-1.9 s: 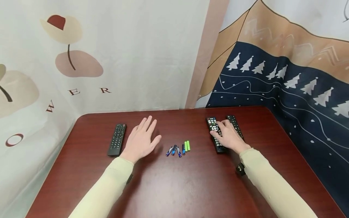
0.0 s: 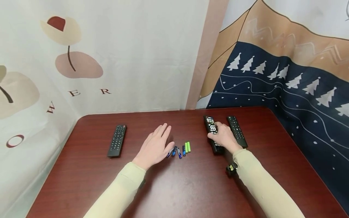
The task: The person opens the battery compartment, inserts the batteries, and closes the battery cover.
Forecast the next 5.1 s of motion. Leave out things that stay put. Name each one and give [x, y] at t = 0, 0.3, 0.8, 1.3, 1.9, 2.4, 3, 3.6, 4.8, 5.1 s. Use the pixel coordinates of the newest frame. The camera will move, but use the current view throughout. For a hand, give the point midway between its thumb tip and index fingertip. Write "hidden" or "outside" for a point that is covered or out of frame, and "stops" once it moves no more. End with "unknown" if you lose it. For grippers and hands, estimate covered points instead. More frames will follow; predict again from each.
large black remote control: [213, 134] [209, 134] [205, 132] [202, 131] [199, 132] [197, 131] [195, 132] [194, 134] stops
left hand: [167, 134] [167, 134] [171, 134] [177, 136] [184, 140] [191, 143] [193, 146] [193, 148] stops
right hand: [208, 128] [204, 128] [200, 127] [197, 127] [194, 127] [192, 126] [190, 125] stops

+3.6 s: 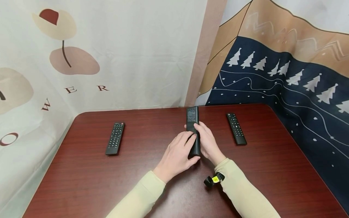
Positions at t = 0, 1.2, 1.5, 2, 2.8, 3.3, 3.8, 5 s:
black battery cover: [194, 146] [192, 146] [191, 147] [189, 145] [185, 142] [181, 142] [173, 143] [160, 147]
left hand: [192, 146] [190, 145] [190, 146] [189, 144] [184, 142] [180, 141] [172, 141] [157, 147]

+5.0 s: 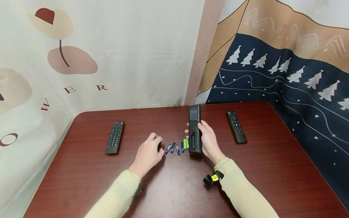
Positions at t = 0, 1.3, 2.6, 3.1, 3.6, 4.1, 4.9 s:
large black remote control: [195, 130] [199, 129] [202, 129] stops
left hand: [156, 147] [157, 146] [176, 145] [180, 146] stops
right hand: [192, 120] [196, 119] [199, 120] stops

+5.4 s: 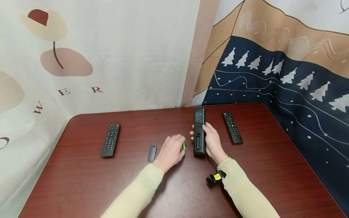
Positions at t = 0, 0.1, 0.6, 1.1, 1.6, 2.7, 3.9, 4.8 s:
green battery: [184, 145] [184, 145] [187, 143] [188, 142] [191, 141] [192, 144] [194, 143] [195, 142]
left hand: [178, 148] [178, 148] [181, 146] [183, 143] [185, 143] [187, 143] [191, 147] [191, 147]
right hand: [197, 123] [197, 123] [196, 123] [194, 124] [191, 126] [190, 126] [193, 122] [194, 121]

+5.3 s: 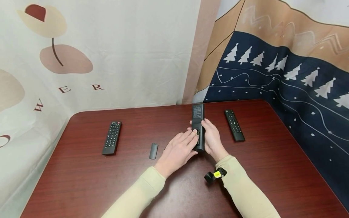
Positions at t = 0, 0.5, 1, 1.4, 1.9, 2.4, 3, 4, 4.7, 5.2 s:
green battery: hidden hidden [184, 146] [184, 146] [184, 146] [184, 146] [185, 145] [188, 142] [193, 142] [195, 143]
left hand: [193, 144] [188, 145] [184, 145] [182, 145] [180, 147] [180, 147] [180, 147] [184, 142] [188, 145] [191, 145]

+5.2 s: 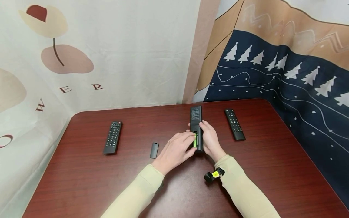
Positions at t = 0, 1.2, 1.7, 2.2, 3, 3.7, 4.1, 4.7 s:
left hand: [191, 144] [192, 145] [190, 145] [188, 143] [185, 141] [178, 142] [172, 142] [163, 144]

